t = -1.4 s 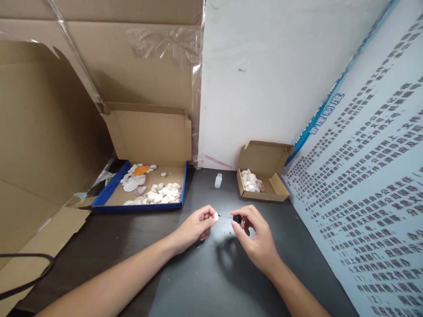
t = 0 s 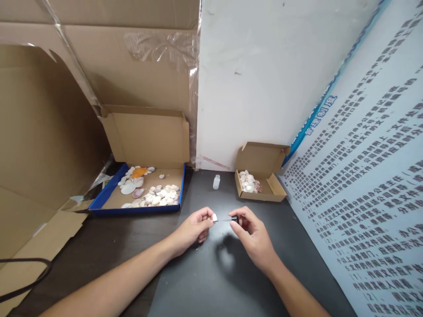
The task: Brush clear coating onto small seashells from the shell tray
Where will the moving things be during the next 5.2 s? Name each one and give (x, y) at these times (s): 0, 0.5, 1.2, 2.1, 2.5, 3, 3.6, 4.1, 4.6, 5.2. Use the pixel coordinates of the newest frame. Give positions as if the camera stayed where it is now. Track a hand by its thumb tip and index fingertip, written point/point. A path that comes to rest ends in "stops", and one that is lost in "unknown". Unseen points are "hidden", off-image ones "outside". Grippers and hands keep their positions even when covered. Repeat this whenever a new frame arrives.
left hand: (217, 221)/(213, 222) (217, 221)/(212, 222) (215, 221)/(212, 221) (215, 222)/(212, 223) (216, 222)/(212, 222) (216, 222)/(212, 222) (217, 222)/(212, 223) (216, 222)/(212, 222) (216, 222)/(212, 222) (213, 217)/(208, 215)

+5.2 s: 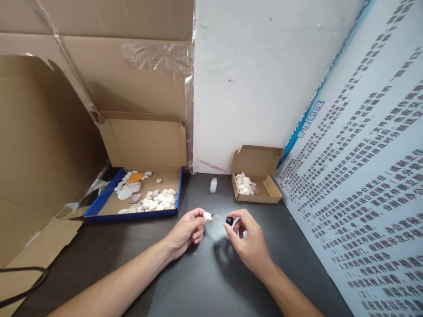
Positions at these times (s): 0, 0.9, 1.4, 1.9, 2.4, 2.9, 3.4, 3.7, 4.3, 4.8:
small white seashell: (208, 216) (209, 218) (208, 215) (206, 218) (206, 220) (184, 204) (161, 198) (162, 198) (161, 194) hidden
left hand: (210, 220)/(205, 218) (211, 222)/(207, 220) (209, 219)/(206, 218) (206, 220)/(203, 218) (209, 222)/(208, 220) (187, 207)/(187, 204) (163, 199)/(162, 197) (165, 198)/(164, 198) (163, 196)/(166, 193) (163, 202)/(168, 201)
right hand: (226, 226)/(226, 221) (229, 223)/(228, 218) (229, 225)/(225, 218) (231, 224)/(228, 218) (231, 223)/(229, 218) (236, 220)/(234, 216) (235, 222)/(232, 217) stops

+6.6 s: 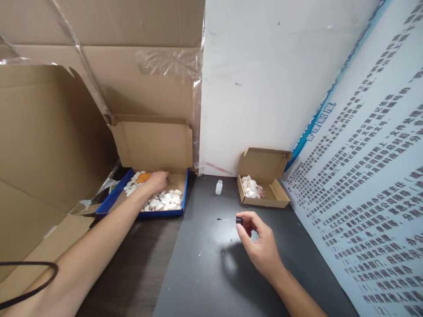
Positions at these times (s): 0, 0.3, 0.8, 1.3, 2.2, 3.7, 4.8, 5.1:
black-capped applicator brush: (237, 220) (239, 219) (245, 213) (263, 208) (257, 208) stops
small clear coating bottle: (219, 188) (219, 188) (223, 188) (239, 209) (238, 209) (238, 208) stops
left hand: (166, 182)/(170, 182) (201, 177)/(202, 183) (226, 193)/(222, 192) (238, 216)/(234, 212) (236, 215)/(230, 210) (236, 216)/(231, 210) (236, 213)/(230, 208) (234, 210)/(229, 206)
right hand: (239, 225)/(237, 220) (241, 223)/(239, 218) (249, 217)/(247, 211) (264, 210)/(261, 203) (257, 204)/(255, 204) (256, 210)/(250, 200) (255, 207)/(254, 205) (256, 206)/(252, 202)

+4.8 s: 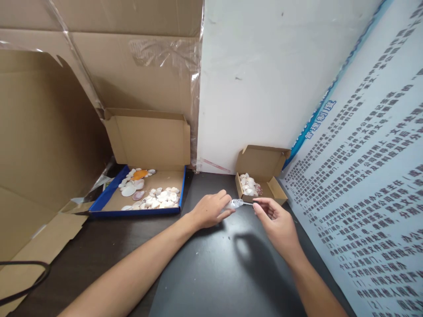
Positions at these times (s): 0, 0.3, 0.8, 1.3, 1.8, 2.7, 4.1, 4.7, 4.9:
black-capped applicator brush: (254, 204) (253, 204) (254, 203) (251, 204) (253, 205) (254, 201) (239, 210) (236, 213) (236, 214)
small clear coating bottle: (235, 204) (235, 203) (235, 203) (232, 201) (234, 204) (227, 197) (219, 185) stops
left hand: (234, 211)/(228, 206) (232, 208)/(227, 203) (233, 209)/(228, 204) (232, 207)/(227, 203) (231, 208)/(227, 203) (229, 204)/(225, 202) (210, 209)/(211, 204) (215, 208)/(209, 206) (216, 208)/(211, 209)
right hand: (254, 204)/(253, 202) (255, 203)/(250, 200) (256, 203)/(251, 197) (252, 208)/(251, 202) (255, 206)/(251, 200) (256, 200)/(252, 197) (240, 212)/(239, 207) (236, 216)/(235, 211) (237, 216)/(235, 211)

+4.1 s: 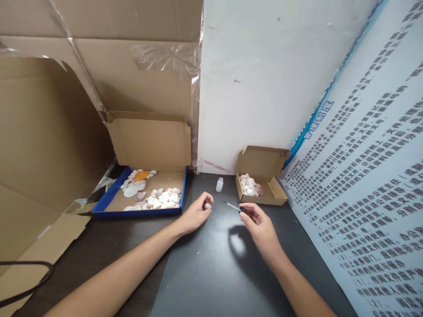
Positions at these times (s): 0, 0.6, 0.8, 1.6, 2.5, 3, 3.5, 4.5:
black-capped applicator brush: (239, 210) (236, 213) (236, 214) (235, 215) (234, 215) (237, 216) (236, 217) (234, 219)
small white seashell: (208, 205) (211, 208) (213, 207) (217, 213) (217, 217) stops
left hand: (210, 209)/(212, 204) (216, 208)/(210, 206) (217, 208)/(212, 209) (221, 215)/(215, 217) (223, 219)/(216, 221) stops
right hand: (240, 212)/(240, 207) (236, 216)/(236, 211) (237, 216)/(236, 211) (235, 220)/(233, 213) (236, 219)/(234, 214) (239, 220)/(235, 215) (237, 221)/(234, 216) (236, 222)/(232, 218)

